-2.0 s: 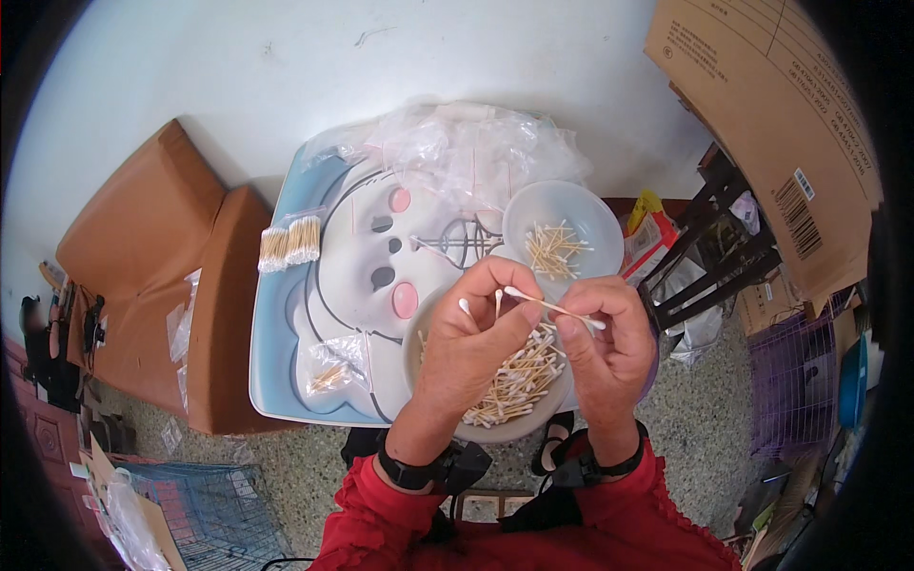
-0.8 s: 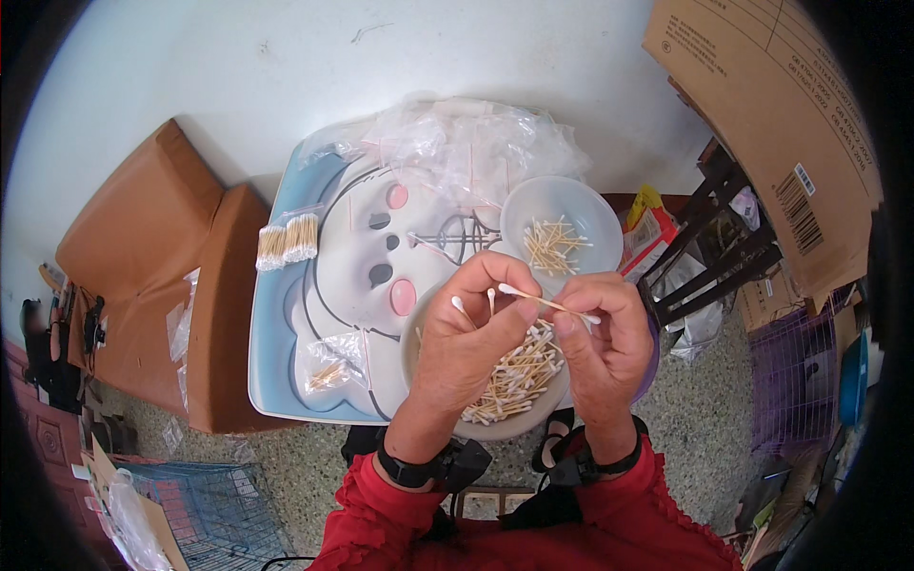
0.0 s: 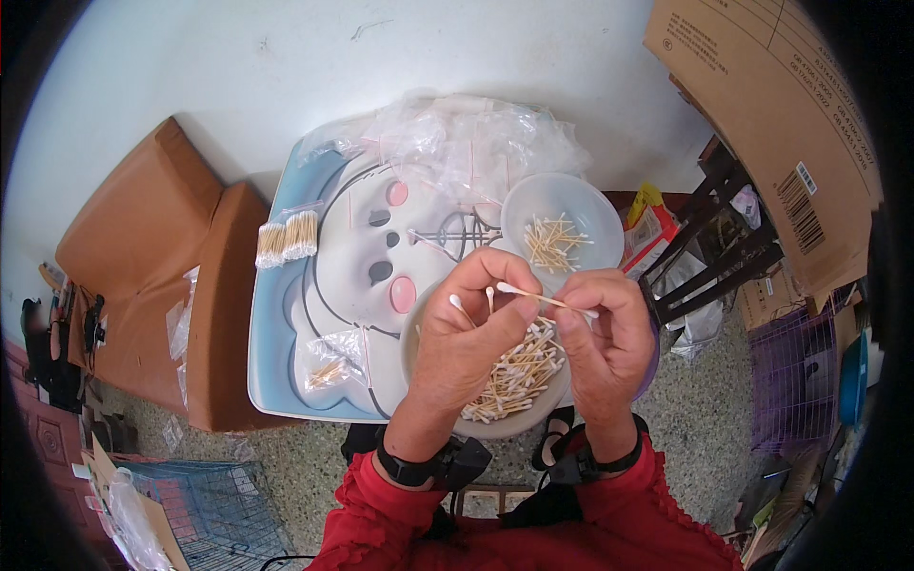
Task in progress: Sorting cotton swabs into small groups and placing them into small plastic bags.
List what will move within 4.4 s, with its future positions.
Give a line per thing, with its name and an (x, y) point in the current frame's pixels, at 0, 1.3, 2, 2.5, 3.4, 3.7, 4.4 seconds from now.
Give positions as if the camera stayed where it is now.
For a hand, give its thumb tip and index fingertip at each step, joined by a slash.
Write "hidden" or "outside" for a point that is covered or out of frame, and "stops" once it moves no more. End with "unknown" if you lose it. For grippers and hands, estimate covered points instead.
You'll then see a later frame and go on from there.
small bunch of cotton swabs: (476, 307) (498, 306) (529, 310) (402, 276) (397, 282) (392, 277) (473, 296)
wooden cotton swab: (547, 300) (567, 298) (558, 301) (410, 266) (398, 270) (390, 263) hidden
left hand: (530, 305)/(526, 285) (543, 305)/(539, 292) (560, 300)/(576, 310) (399, 236)/(425, 227) (394, 239)/(416, 220) (390, 232)/(403, 217) (522, 281)/(521, 266)
right hand: (559, 310)/(572, 297) (578, 306)/(591, 284) (578, 291)/(579, 271) (501, 362)/(487, 341) (490, 358)/(485, 348) (481, 351)/(479, 339) (587, 273)/(585, 262)

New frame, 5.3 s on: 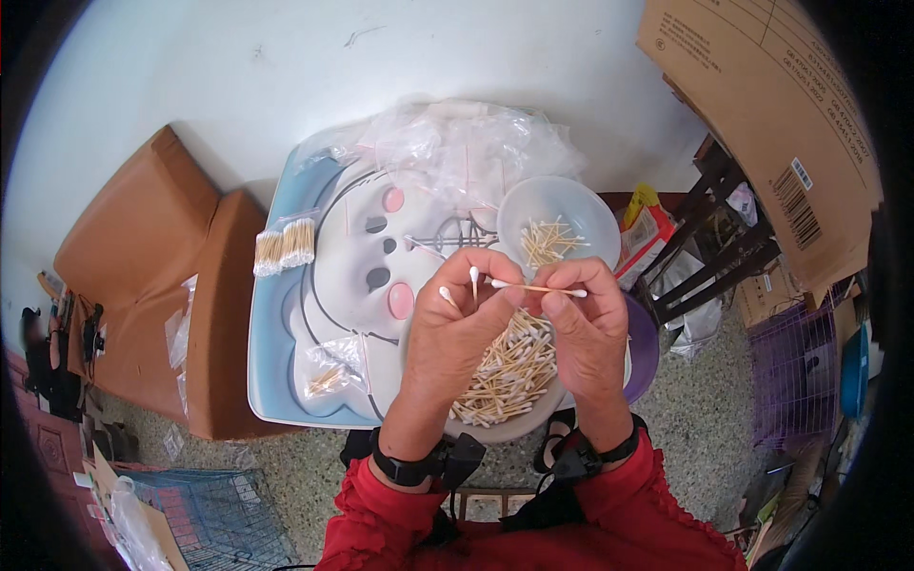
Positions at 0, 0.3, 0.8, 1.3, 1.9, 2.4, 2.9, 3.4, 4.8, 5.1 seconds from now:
small bunch of cotton swabs: (464, 298) (470, 299) (473, 301) (473, 299) (478, 300) (505, 312) (486, 283) (387, 283) (456, 290) (474, 298)
wooden cotton swab: (538, 288) (544, 287) (538, 291) (538, 289) (539, 288) (546, 297) (508, 271) (389, 265) hidden hidden
left hand: (521, 292)/(515, 278) (525, 290)/(516, 275) (530, 296)/(519, 280) (533, 292)/(523, 278) (533, 291)/(525, 282) (540, 302)/(543, 302) (506, 264)/(529, 278) (368, 239)/(393, 225) (503, 275)/(496, 266) (523, 291)/(519, 282)

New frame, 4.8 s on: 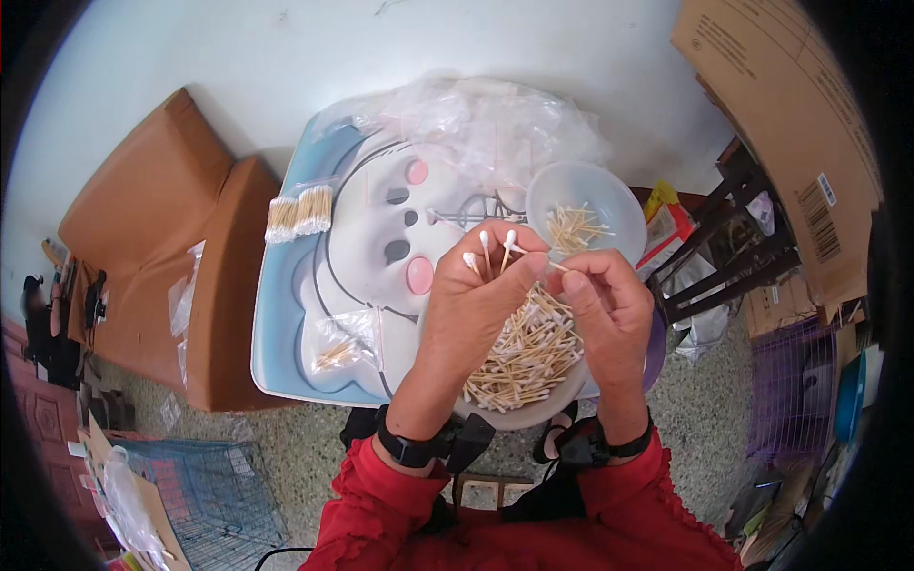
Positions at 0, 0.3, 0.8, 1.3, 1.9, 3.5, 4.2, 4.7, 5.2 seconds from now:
small bunch of cotton swabs: (491, 266) (509, 276) (539, 295) (503, 259) (441, 246) outside (417, 563) (394, 552) (403, 552)
wooden cotton swab: (556, 266) (572, 270) (575, 282) (513, 250) (446, 235) hidden hidden hidden hidden
wooden cotton swab: hidden hidden hidden hidden hidden outside (475, 561) (433, 555) (423, 543)
left hand: (542, 254)/(534, 244) (560, 273)/(555, 263) (575, 284)/(588, 292) (537, 248)/(564, 252) (455, 214)/(496, 204) outside (451, 569)/(456, 563) (413, 555)/(435, 556) (413, 541)/(443, 553)
right hand: (566, 275)/(566, 274) (592, 267)/(597, 252) (591, 264)/(588, 257) (586, 263)/(575, 238) (499, 360)/(499, 347) outside (474, 568)/(471, 549) (436, 553)/(432, 528) (431, 534)/(422, 516)

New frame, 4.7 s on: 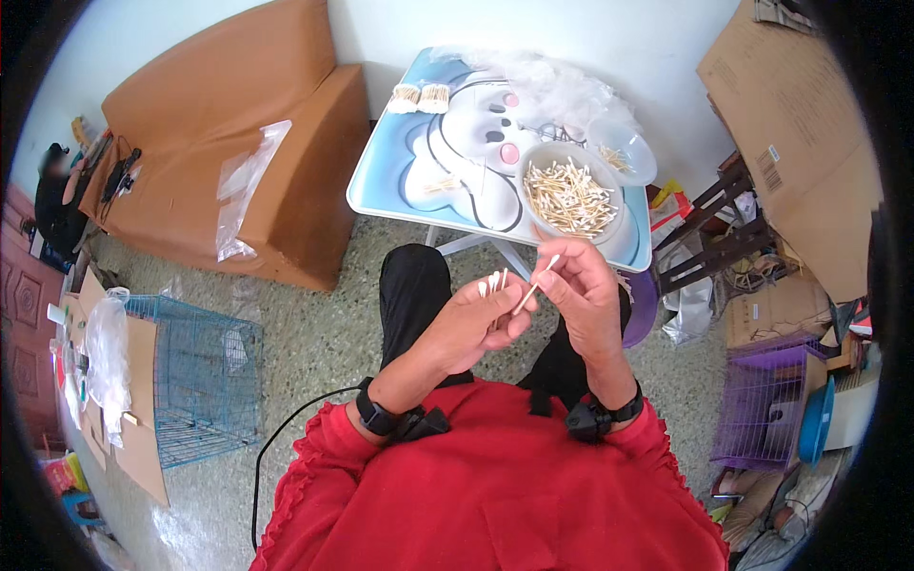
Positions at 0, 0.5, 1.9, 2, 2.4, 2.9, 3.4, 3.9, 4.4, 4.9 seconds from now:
small bunch of cotton swabs: (494, 295) (495, 309) (425, 261) (429, 267) (440, 263) (510, 269) (510, 281) (505, 281) stops
wooden cotton swab: (536, 285) (518, 292) hidden hidden hidden hidden hidden hidden hidden hidden
left hand: (519, 287)/(529, 302) (514, 282)/(529, 311) (444, 244)/(460, 252) (449, 253)/(464, 259) (460, 248)/(473, 254) (542, 262)/(539, 260) (544, 272)/(539, 271) (540, 272)/(533, 267) unknown
right hand: (541, 277)/(543, 248) (529, 276)/(527, 255) (579, 218)/(579, 210) (567, 219)/(569, 213) (570, 214)/(574, 212) (559, 264)/(561, 260) (567, 274)/(572, 269) (562, 272)/(565, 263) stops

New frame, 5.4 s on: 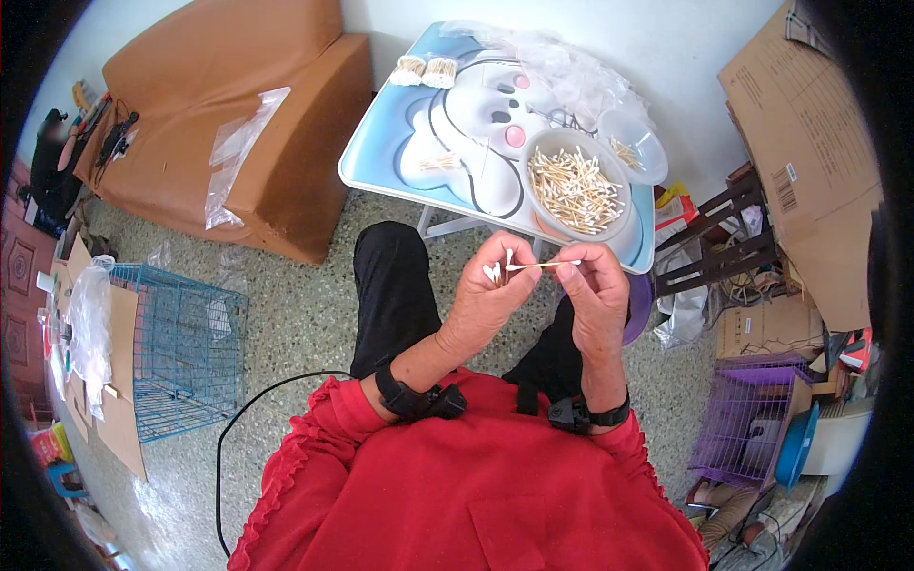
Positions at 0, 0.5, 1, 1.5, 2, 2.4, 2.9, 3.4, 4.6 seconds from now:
small bunch of cotton swabs: (498, 276) (518, 286) (523, 297) (524, 295) (525, 295) (525, 295) (529, 297) stops
wooden cotton swab: (544, 264) (556, 274) (542, 292) stops
left hand: (536, 271)/(528, 266) (551, 284)/(544, 277) (548, 303)/(570, 276) (543, 305)/(561, 286) (543, 307)/(556, 294) (544, 307)/(559, 293) (544, 310)/(566, 289) (543, 302)/(560, 293) (536, 307)/(558, 302)

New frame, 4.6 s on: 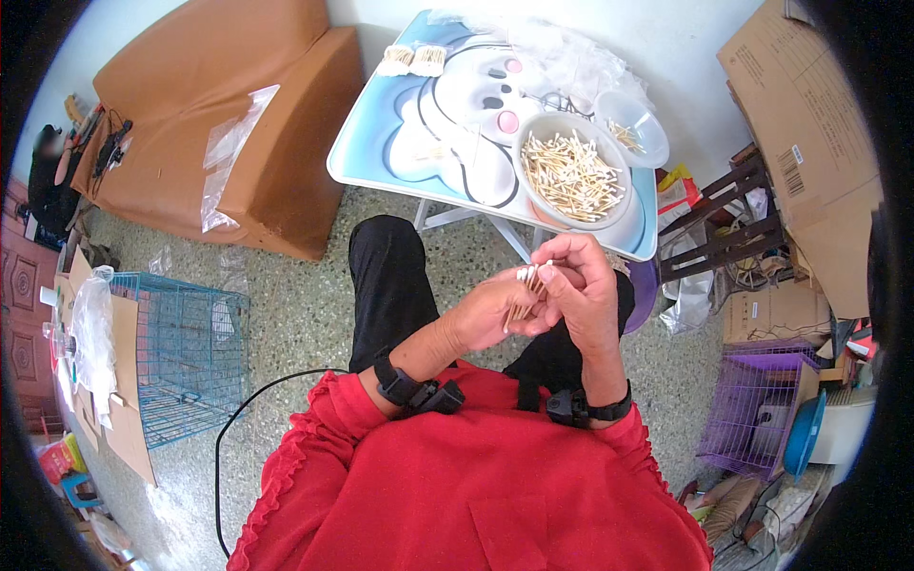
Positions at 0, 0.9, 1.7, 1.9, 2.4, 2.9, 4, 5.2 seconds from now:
small bunch of cotton swabs: (520, 297) (519, 297) (520, 295) (519, 293) (519, 296) (516, 297) (434, 283) (443, 244)
left hand: (533, 302)/(556, 295) (528, 276)/(553, 297) (483, 231)/(553, 291) (480, 232)/(551, 289) (535, 280)/(553, 292) (536, 269)/(550, 285) (449, 274)/(460, 279) (470, 239)/(479, 245)
right hand: (546, 266)/(549, 251) (545, 263)/(546, 251) (546, 262)/(546, 251) (545, 263)/(545, 251) (546, 262)/(546, 250) (536, 266)/(520, 256) (597, 166)/(594, 152) (593, 221)/(593, 218)

